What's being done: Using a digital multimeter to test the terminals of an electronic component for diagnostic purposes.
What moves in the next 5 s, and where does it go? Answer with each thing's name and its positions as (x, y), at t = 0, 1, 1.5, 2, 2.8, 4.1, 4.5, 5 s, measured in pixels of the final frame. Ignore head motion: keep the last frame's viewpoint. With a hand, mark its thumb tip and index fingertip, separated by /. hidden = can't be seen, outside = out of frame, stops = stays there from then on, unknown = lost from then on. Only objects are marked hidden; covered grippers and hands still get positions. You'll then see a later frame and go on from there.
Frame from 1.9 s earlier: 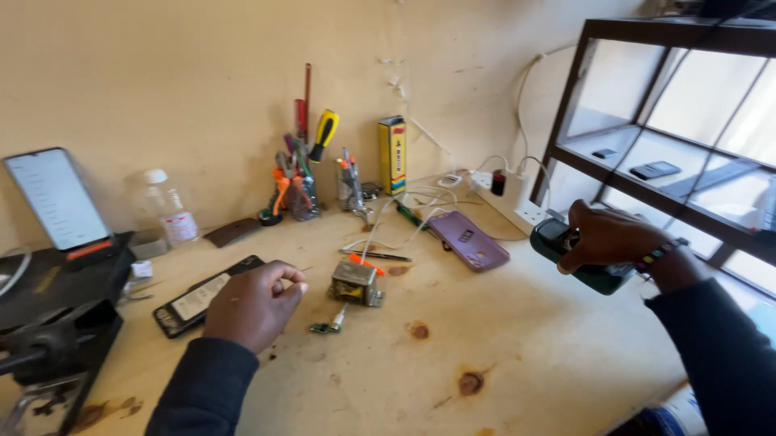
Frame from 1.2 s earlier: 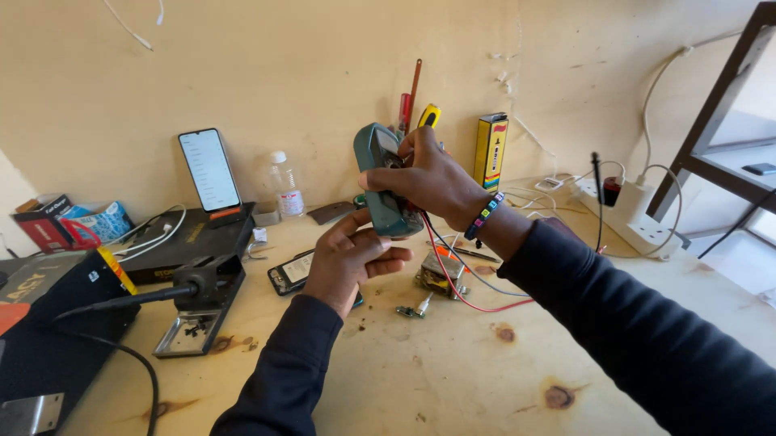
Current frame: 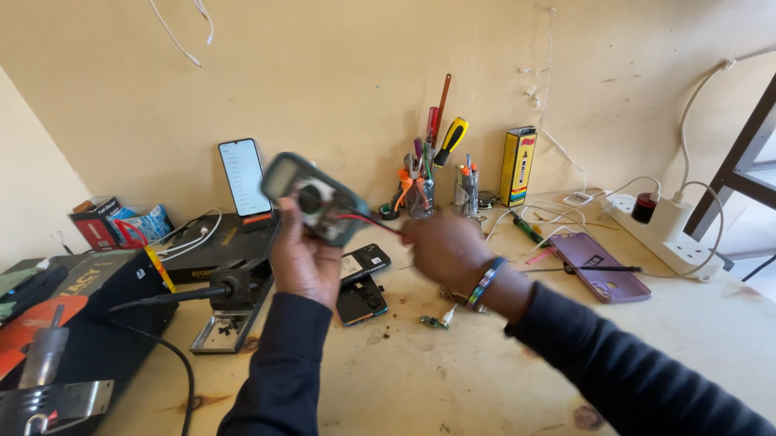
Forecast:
green digital multimeter: (313, 200) (418, 240) (420, 240) (420, 240) (420, 240) (415, 236) (416, 236) (421, 240)
red test probe lead: (388, 228) (496, 189) (469, 211) (456, 247) (471, 255) (435, 245) (435, 246) (459, 188)
black test probe lead: (606, 269) (484, 201) (446, 223) (356, 243) (371, 252) (383, 259) (385, 259) (346, 233)
left hand: (284, 195)/(305, 185) (412, 222)/(413, 235) (454, 233)/(446, 199) (337, 210)/(360, 202) (389, 253)/(396, 250) (398, 265)/(409, 257) (402, 265)/(411, 257) (361, 234)/(372, 226)
right hand: (416, 251)/(409, 242) (484, 156)/(475, 164) (421, 183)/(414, 181) (409, 211)/(397, 203) (441, 247)/(436, 250) (419, 241)/(421, 238) (421, 240)/(421, 236) (478, 201)/(467, 200)

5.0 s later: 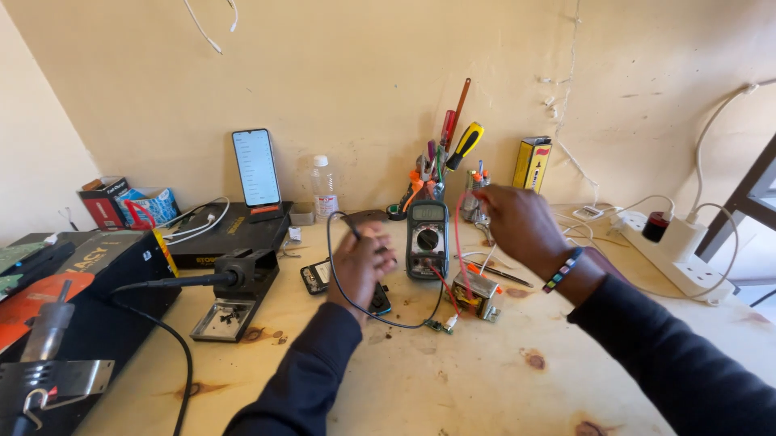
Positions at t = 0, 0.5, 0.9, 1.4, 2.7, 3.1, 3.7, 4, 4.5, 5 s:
red test probe lead: (470, 194) (423, 218) (407, 252) (395, 239) (441, 244) (421, 257) (409, 278) (404, 285) stops
black test probe lead: (354, 230) (379, 218) (384, 222) (370, 214) (461, 267) (460, 275) (466, 273) (449, 285) stops
left hand: (369, 233)/(380, 226) (400, 226)/(407, 205) (400, 230)/(395, 220) (392, 226)/(383, 226) (425, 236)/(411, 228) (436, 264)/(439, 272) (422, 300)/(423, 303) stops
right hand: (489, 208)/(477, 206) (428, 219)/(416, 207) (421, 213)/(409, 216) (411, 217)/(427, 253) (440, 278)/(435, 280) (445, 283)/(433, 279) (452, 266)/(445, 290) (436, 307)/(441, 295) (441, 303)/(445, 285) (440, 303)/(445, 287)

